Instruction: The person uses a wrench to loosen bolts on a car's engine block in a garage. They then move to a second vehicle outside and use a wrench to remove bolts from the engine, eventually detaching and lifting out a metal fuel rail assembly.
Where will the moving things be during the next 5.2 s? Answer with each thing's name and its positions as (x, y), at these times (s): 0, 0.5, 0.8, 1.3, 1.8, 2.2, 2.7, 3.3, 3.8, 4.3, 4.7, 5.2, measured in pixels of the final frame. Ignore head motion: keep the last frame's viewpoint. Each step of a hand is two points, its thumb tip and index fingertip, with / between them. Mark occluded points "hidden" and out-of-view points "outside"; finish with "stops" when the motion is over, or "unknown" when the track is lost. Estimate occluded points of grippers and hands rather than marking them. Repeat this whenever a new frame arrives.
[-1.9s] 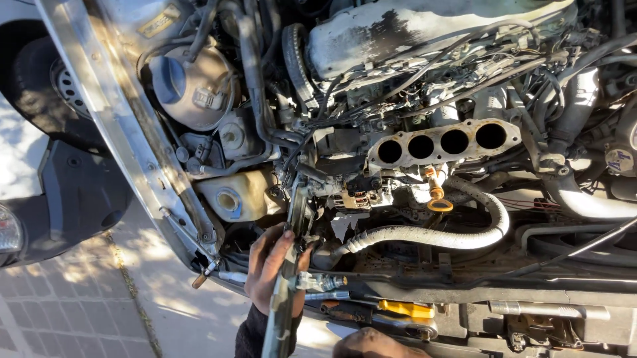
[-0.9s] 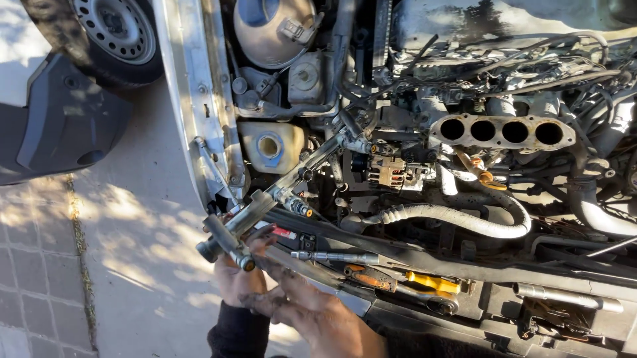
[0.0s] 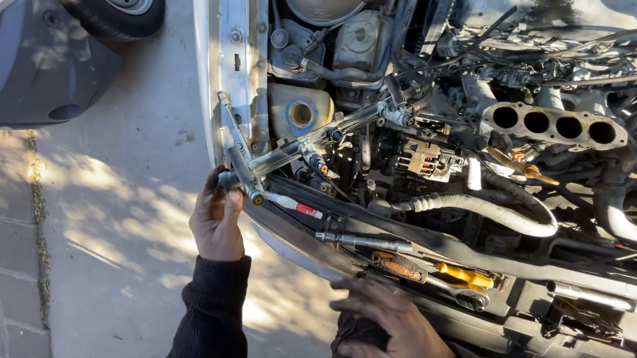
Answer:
metal fuel rail with injectors: (311, 144) (306, 137) (311, 140) (313, 148) (318, 157) (315, 166) (320, 181) (318, 172) (327, 168) (333, 169) (334, 162) (331, 161)
left hand: (238, 198)/(222, 171) (239, 179)/(230, 158) (246, 190)/(237, 169) (255, 200)/(241, 180) (259, 217)/(242, 197) (264, 223)/(248, 203) (276, 238)/(259, 215) (271, 247)/(260, 224) (272, 246)/(263, 224) (275, 251)/(265, 229) (267, 250)/(261, 221) (264, 241)/(269, 208)
right hand: (340, 353)/(335, 307) (381, 353)/(376, 320) (407, 334)/(388, 326) (418, 346)/(397, 334) outside outside outside (358, 265)/(377, 237) (339, 213)/(352, 201) (337, 218)/(353, 203) stops

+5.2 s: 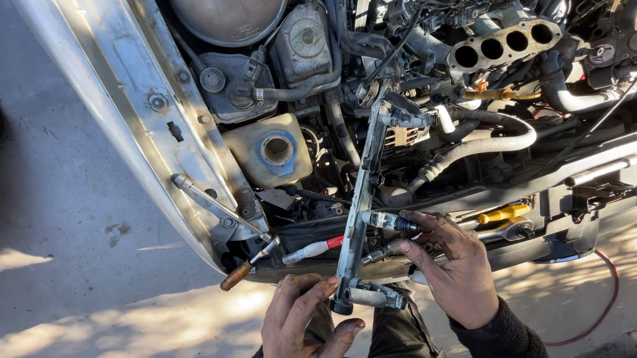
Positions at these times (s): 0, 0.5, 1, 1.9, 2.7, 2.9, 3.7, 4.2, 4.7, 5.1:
metal fuel rail with injectors: (364, 194) (365, 196) (371, 198) (366, 204) (396, 215) (400, 218) (384, 225) (385, 225) (386, 239) (383, 226)
left hand: (362, 324)/(336, 283) (361, 311)/(352, 288) (344, 300)/(337, 282) (344, 300)/(326, 283) (375, 306)/(354, 283) (383, 299)/(365, 281) (391, 310)/(374, 293) (385, 309)/(371, 292) stops
right hand: (402, 249)/(403, 223) (394, 244)/(397, 223) (401, 241)/(403, 219) (622, 289)/(606, 258) (522, 307)/(509, 267) (470, 276)/(465, 239) (408, 237)/(415, 220) (407, 241)/(416, 221) (444, 291)/(443, 267) (415, 322)/(414, 290)

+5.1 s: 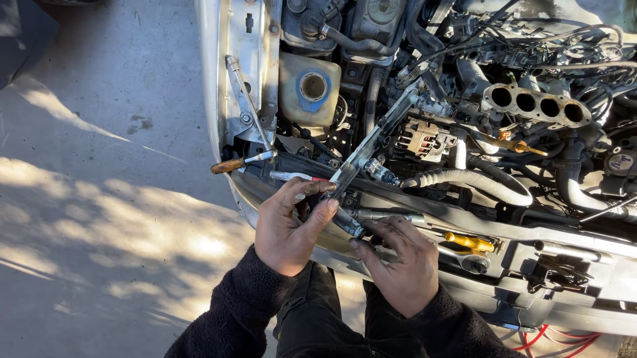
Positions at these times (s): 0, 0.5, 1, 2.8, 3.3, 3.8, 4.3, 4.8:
metal fuel rail with injectors: (368, 149) (377, 145) (372, 151) hidden hidden (302, 162) (314, 158) (347, 140)
left hand: (335, 206)/(336, 192) (337, 202)/(337, 190) (316, 213)/(315, 196) unknown
right hand: (352, 248)/(365, 224) (351, 247)/(363, 227) (386, 265)/(396, 224) (565, 72)/(564, 66) (540, 66)/(567, 63) (538, 65)/(566, 72) (530, 74)/(579, 71) (582, 97)/(570, 70)

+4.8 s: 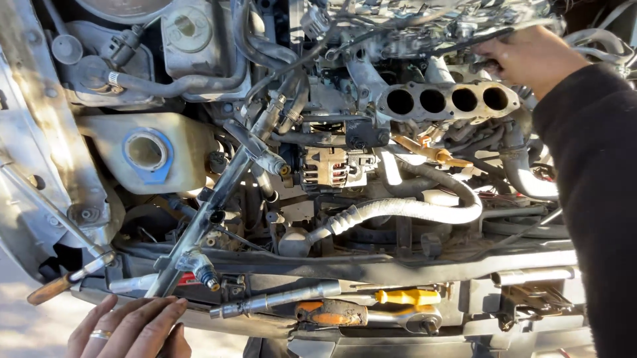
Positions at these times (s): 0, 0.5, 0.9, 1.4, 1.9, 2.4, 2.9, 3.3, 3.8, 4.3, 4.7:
metal fuel rail with injectors: (214, 207) (217, 212) (206, 244) (202, 254) (199, 247) (193, 249) (200, 253) (209, 255) (214, 256) (217, 253) (217, 250)
small metal injector sleeve: hidden (487, 119) outside outside outside (264, 336) (330, 317) (346, 300) (335, 287) (311, 289) (305, 280)
left hand: (176, 321)/(179, 306) (203, 339)/(193, 323) outside/(188, 346) outside/(151, 337) outside/(148, 331) outside/(132, 312) outside/(173, 341) outside/(191, 353) outside outside outside
right hand: (504, 73)/(481, 43) (496, 148)/(504, 152) outside outside outside (281, 346)/(278, 319) (335, 303)/(316, 302) (334, 289)/(322, 299) (345, 286)/(331, 284) (317, 319)/(322, 294) (309, 309)/(316, 286)

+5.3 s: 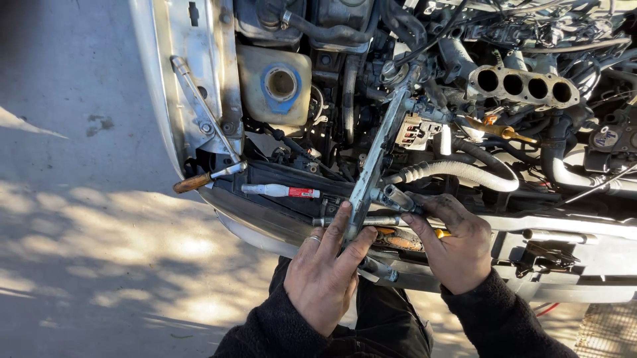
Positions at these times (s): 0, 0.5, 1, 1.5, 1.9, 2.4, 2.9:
metal fuel rail with injectors: (376, 161) (379, 159) (379, 165) (356, 163) (328, 142) (287, 88) (295, 109)
small metal injector sleeve: (400, 199) (397, 202) (396, 202) (368, 196) (326, 165) (259, 95) (269, 125)
left hand: (349, 266)/(370, 229) (347, 269)/(368, 229) (353, 273)/(358, 226) (324, 256)/(309, 218) (267, 221)/(253, 192) (185, 145)/(180, 114) (209, 170)/(195, 142)
right hand: (407, 220)/(410, 202) (406, 221)/(414, 203) (404, 233)/(421, 197) (389, 246)/(408, 203) (387, 252)/(401, 213) (395, 264)/(406, 228) (406, 322)/(410, 290)

